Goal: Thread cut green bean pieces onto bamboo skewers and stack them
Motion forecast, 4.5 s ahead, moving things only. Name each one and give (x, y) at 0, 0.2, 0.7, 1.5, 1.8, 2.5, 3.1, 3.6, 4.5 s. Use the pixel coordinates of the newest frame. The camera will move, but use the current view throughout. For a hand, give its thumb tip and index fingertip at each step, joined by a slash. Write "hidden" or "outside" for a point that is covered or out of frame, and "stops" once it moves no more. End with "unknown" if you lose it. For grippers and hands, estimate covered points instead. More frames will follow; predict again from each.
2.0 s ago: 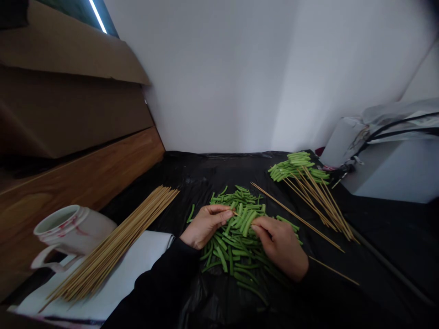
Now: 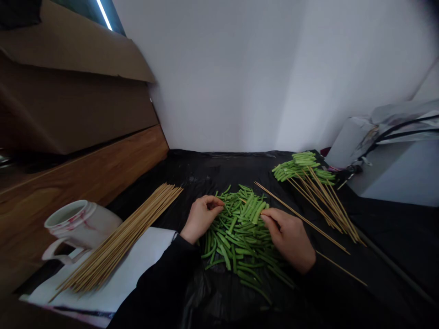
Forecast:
bamboo skewer with green beans: (259, 214) (259, 215) (259, 214) (255, 217) (255, 217) (255, 219) (254, 221) stops
green bean piece: hidden hidden (221, 208) (230, 203) (231, 203) (232, 206) (234, 209) (235, 211) (236, 212)
left hand: (225, 208)/(225, 207) (225, 217)/(225, 214) (224, 209)/(225, 208) (231, 205)/(232, 202) (232, 205)/(232, 202) (233, 208)/(233, 206) (235, 211)/(234, 208) (236, 213)/(235, 210) (238, 211)/(237, 210)
right hand: (265, 217)/(259, 217) (265, 218)/(258, 217) (265, 218)/(258, 217) (262, 221)/(254, 222) (262, 221)/(254, 223) (262, 223)/(256, 228) (261, 226)/(255, 231) stops

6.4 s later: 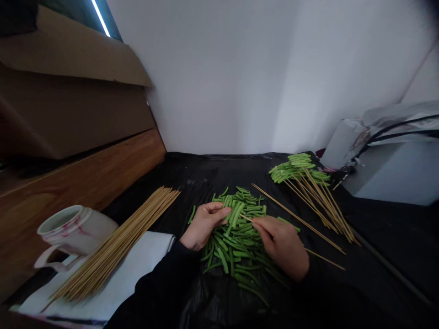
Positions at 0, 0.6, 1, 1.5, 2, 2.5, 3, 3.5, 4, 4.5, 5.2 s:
bamboo skewer with green beans: (244, 217) (243, 211) (241, 208) (290, 173) (309, 178) (322, 182) (315, 183) (315, 183) hidden hidden hidden
bamboo skewer: (298, 218) (298, 218) (298, 218) (298, 218) (298, 218) (298, 218) (287, 206) (282, 200) (276, 217) (285, 220) (284, 218)
green bean piece: (227, 207) (223, 198) (216, 194) (265, 148) hidden hidden hidden hidden hidden hidden hidden
left hand: (233, 210)/(229, 212) (227, 203)/(224, 204) (223, 201)/(219, 195) (219, 196)/(219, 191) (223, 199)/(224, 195) (224, 200)/(225, 196) (225, 201)/(226, 200) (222, 199)/(223, 199) (226, 213)/(227, 211) (228, 218)/(230, 214) (230, 213)/(230, 214)
right hand: (256, 225)/(250, 229) (259, 222)/(251, 221) (260, 221)/(252, 216) (304, 190)/(298, 187) unknown

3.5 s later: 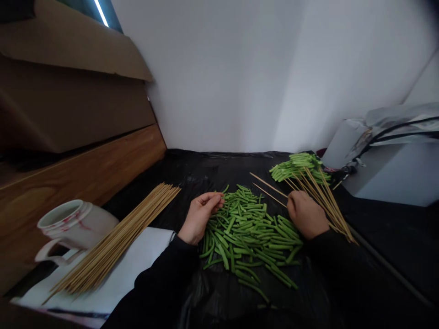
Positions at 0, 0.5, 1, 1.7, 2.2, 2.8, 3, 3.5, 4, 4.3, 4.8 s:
bamboo skewer: (287, 196) (284, 213) (296, 214) (293, 214) (266, 215) (268, 218) (270, 217) (286, 214) (289, 214) (279, 209) (277, 220)
green bean piece: hidden hidden hidden (228, 208) (224, 195) (225, 195) (226, 198) (235, 210) hidden hidden hidden
green bean piece: hidden hidden hidden hidden hidden hidden hidden hidden (245, 249) (243, 216) (227, 198)
left hand: (223, 195)/(224, 196) (226, 210)/(228, 209) (228, 215)/(231, 211) (231, 210)/(230, 211) (225, 200)/(228, 195) (226, 202)/(226, 197) (227, 203)/(226, 198) (239, 215)/(235, 210) (247, 258)/(244, 250) (242, 221)/(240, 218) (226, 201)/(230, 197)
right hand: (289, 200)/(288, 202) (278, 205)/(287, 216) (280, 205)/(289, 216) (270, 207)/(274, 211) (267, 217)/(256, 206) (270, 220)/(254, 207) (270, 220)/(254, 208) (275, 213)/(263, 201) (274, 213)/(263, 201) (274, 211)/(265, 200) (268, 220)/(253, 208)

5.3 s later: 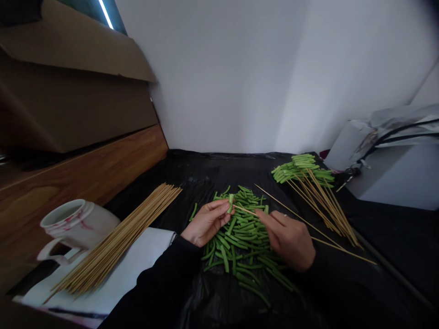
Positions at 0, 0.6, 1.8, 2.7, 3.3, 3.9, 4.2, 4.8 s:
bamboo skewer: (281, 225) (285, 229) (283, 234) (279, 236) (281, 227) stops
green bean piece: (231, 202) (235, 205) (241, 210) (249, 214) (256, 212) (256, 214) stops
green bean piece: hidden hidden hidden hidden (234, 223) (226, 196) (226, 198) (228, 200)
left hand: (231, 206)/(233, 202) (235, 209)/(237, 207) (244, 217)/(242, 216) (250, 223)/(251, 220) (237, 229)/(230, 226) (228, 203)/(227, 198) (227, 203)/(229, 198) (228, 203)/(231, 201)
right hand: (269, 223)/(255, 211) (266, 225)/(254, 219) (261, 226)/(254, 229) (256, 227)/(249, 229) (265, 221)/(257, 217) (264, 223)/(255, 220) stops

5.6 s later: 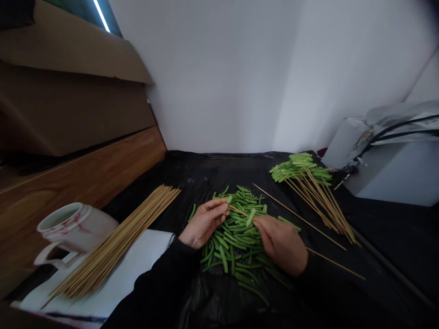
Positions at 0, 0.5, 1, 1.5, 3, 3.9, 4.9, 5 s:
green bean piece: (229, 202) (231, 205) (235, 208) (239, 211) (249, 212) stops
green bean piece: hidden hidden hidden hidden (216, 203) (230, 200) stops
left hand: (229, 207)/(229, 202) (230, 209)/(230, 205) (234, 212)/(233, 208) (240, 216)/(238, 215) (217, 206)/(219, 202) (226, 206)/(229, 199) stops

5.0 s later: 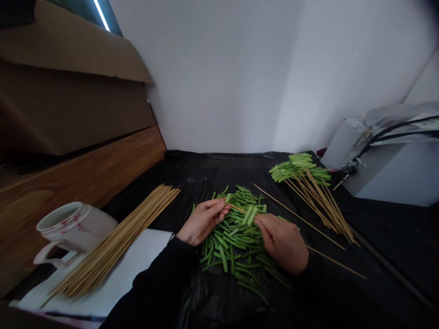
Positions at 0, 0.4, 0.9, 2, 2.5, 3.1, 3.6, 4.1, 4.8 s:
green bean piece: (227, 200) (230, 203) (234, 205) (243, 213) (249, 207) (247, 208) (243, 213) stops
green bean piece: hidden hidden hidden hidden (235, 220) (231, 202) stops
left hand: (226, 203)/(229, 201) (230, 206)/(231, 204) (233, 209)/(235, 208) (242, 213)/(244, 213) (235, 222)/(242, 218) (232, 208)/(231, 204) (227, 203)/(228, 199) (228, 204)/(229, 200) (230, 207)/(232, 204)

